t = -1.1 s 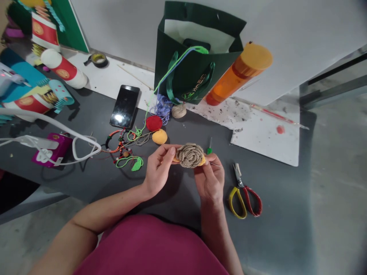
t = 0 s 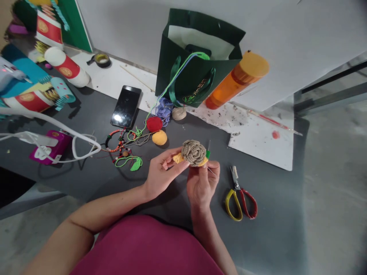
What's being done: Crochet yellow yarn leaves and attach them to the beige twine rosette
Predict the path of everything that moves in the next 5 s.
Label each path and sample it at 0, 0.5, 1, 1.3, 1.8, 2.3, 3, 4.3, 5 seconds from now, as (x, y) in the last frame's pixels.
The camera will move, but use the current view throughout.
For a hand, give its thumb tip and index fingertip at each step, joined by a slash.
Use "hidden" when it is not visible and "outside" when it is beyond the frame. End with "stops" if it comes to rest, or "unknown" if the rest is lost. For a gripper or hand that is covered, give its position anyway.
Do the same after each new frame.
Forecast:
beige twine rosette: (194, 152) (186, 148) (190, 157) (191, 159) (188, 165) (185, 170) (188, 165) (189, 169) (189, 170)
yellow crocheted leaf: (201, 163) (191, 160) (186, 169) (192, 171) hidden hidden hidden (192, 180) (194, 182)
left hand: (189, 161)/(187, 150) (182, 149)/(180, 145) (188, 158)/(190, 151) (183, 160)/(193, 149) (183, 159)/(190, 148) (179, 155)/(183, 152) (186, 161)/(189, 145) (183, 160)/(188, 148) (182, 160)/(186, 154)
right hand: (201, 162)/(202, 167) (192, 164)/(191, 165) (189, 161)/(188, 153) (196, 162)/(192, 156) (190, 169)/(191, 156) (190, 174)/(188, 165) (190, 167)/(188, 156) (191, 168)/(185, 156) (191, 169)/(185, 158)

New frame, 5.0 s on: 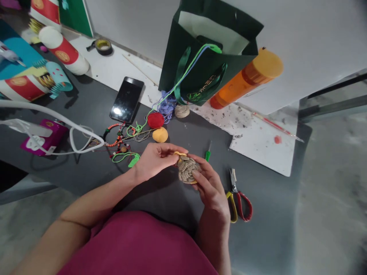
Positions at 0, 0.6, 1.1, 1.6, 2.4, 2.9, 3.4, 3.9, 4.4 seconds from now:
beige twine rosette: (189, 170) (189, 171) (192, 171) (191, 168) (192, 160) (195, 159) (192, 157) (190, 157) (186, 152)
yellow crocheted leaf: (193, 183) (194, 183) (196, 182) (196, 180) (192, 172) (192, 171) (189, 168) (186, 166) (183, 163)
left hand: (183, 159)/(187, 153) (182, 159)/(189, 157) (184, 159)/(189, 155) (182, 159)/(188, 153) (184, 159)/(187, 145) (186, 160)/(190, 147) (188, 161)/(185, 144) (188, 161)/(189, 145) (184, 153)/(181, 140)
right hand: (191, 169)/(186, 158) (191, 170)/(185, 159) (195, 169)/(188, 158) (195, 167)/(188, 157) (196, 161)/(194, 149) (197, 160)/(198, 149) (193, 161)/(196, 152) (190, 161)/(193, 149) (194, 158)/(190, 148)

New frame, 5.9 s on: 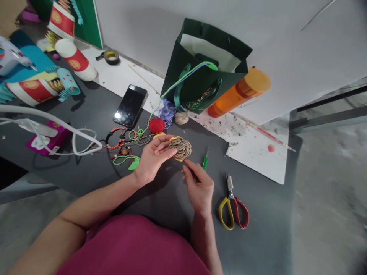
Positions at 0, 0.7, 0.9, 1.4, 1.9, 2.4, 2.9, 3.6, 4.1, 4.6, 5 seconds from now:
beige twine rosette: (181, 148) (179, 146) (179, 146) (182, 150) (185, 155) (186, 156) (187, 159) (188, 160) (188, 159) (189, 160) (187, 158)
yellow crocheted leaf: (180, 159) (179, 157) (179, 157) (182, 161) (183, 165) (184, 166) stops
left hand: (180, 150)/(174, 139) (179, 148)/(171, 137) (179, 148)/(171, 138) (181, 152)/(175, 142) (183, 156)/(177, 145) (184, 158)/(179, 147) (186, 161)/(182, 150) stops
right hand: (185, 168)/(180, 161) (188, 168)/(182, 160) (190, 169)/(183, 160) (192, 168)/(186, 165) (192, 168)/(186, 167) (192, 169)/(186, 169) (191, 171)/(187, 171) (191, 171)/(189, 173) stops

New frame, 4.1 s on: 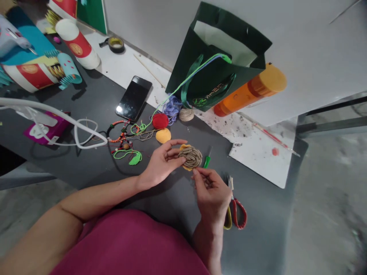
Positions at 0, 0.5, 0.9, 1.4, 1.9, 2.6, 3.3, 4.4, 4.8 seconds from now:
beige twine rosette: (191, 157) (192, 158) (191, 155) (192, 159) (193, 159) (192, 157) (193, 169) stops
yellow crocheted leaf: (188, 168) (189, 169) (188, 166) (189, 169) (190, 170) (190, 168) (189, 179) (184, 174) (184, 174)
thin sewing needle: hidden hidden hidden hidden hidden hidden (193, 183) (178, 185) (180, 185)
left hand: (189, 160)/(186, 145) (190, 161)/(185, 148) (189, 160)/(185, 147) (191, 163)/(183, 150) (191, 162)/(184, 149) (191, 163)/(184, 151) (194, 163)/(190, 162) (197, 166)/(195, 160) (197, 169)/(194, 158)
right hand: (194, 169)/(191, 170) (194, 170)/(192, 172) (195, 170)/(193, 169) (197, 171)/(194, 172) (197, 171)/(194, 173) (197, 170)/(195, 172) (196, 171)/(196, 162) (209, 165)/(204, 152) (202, 164)/(196, 157)

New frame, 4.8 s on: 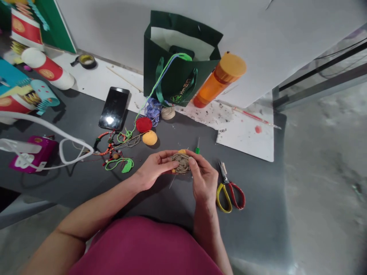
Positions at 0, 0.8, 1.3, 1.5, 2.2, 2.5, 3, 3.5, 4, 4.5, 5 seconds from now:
beige twine rosette: (181, 163) (178, 159) (173, 150) (171, 148) (173, 149) stops
yellow crocheted leaf: (174, 171) (173, 169) (175, 161) (176, 158) (182, 157) (184, 158) (185, 156) (187, 156) stops
left hand: (183, 164)/(181, 154) (180, 160)/(177, 153) (174, 152)/(170, 147) (172, 150)/(168, 146) (174, 154)/(170, 144) (176, 155)/(172, 144) (174, 154)/(172, 144) (176, 157)/(172, 145) (175, 155)/(171, 144) (176, 158)/(172, 147) (176, 156)/(172, 146)
right hand: (188, 157)/(183, 152) (183, 159)/(179, 150) (176, 160)/(181, 153) (177, 160)/(182, 154) (184, 160)/(188, 152) (186, 159)/(190, 152) (187, 157)/(192, 149) (187, 157)/(188, 154) (192, 156)/(197, 148) (191, 157)/(189, 152) (187, 157)/(193, 148)

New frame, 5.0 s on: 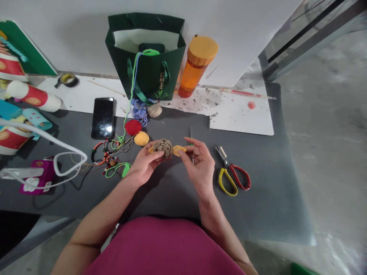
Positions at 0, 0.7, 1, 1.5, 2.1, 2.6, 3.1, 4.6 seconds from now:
beige twine rosette: (163, 148) (161, 147) (159, 145) (158, 145) (159, 146) (159, 147) (154, 143) (161, 147)
yellow crocheted leaf: (179, 150) (181, 148) (186, 147) (188, 146) (188, 148) (187, 150) (186, 148) (178, 148)
left hand: (167, 152)/(162, 143) (164, 150)/(160, 142) (163, 150)/(160, 138) (161, 149)/(155, 140) (161, 149)/(156, 140) (162, 150)/(157, 141) (157, 147)/(153, 137) (164, 150)/(160, 142)
right hand: (179, 151)/(183, 140) (187, 146)/(186, 143) (191, 144)/(190, 143) (194, 143)/(193, 142) (191, 143)/(190, 142) (187, 146)/(185, 144) (188, 145)/(186, 143) (180, 148)/(181, 143)

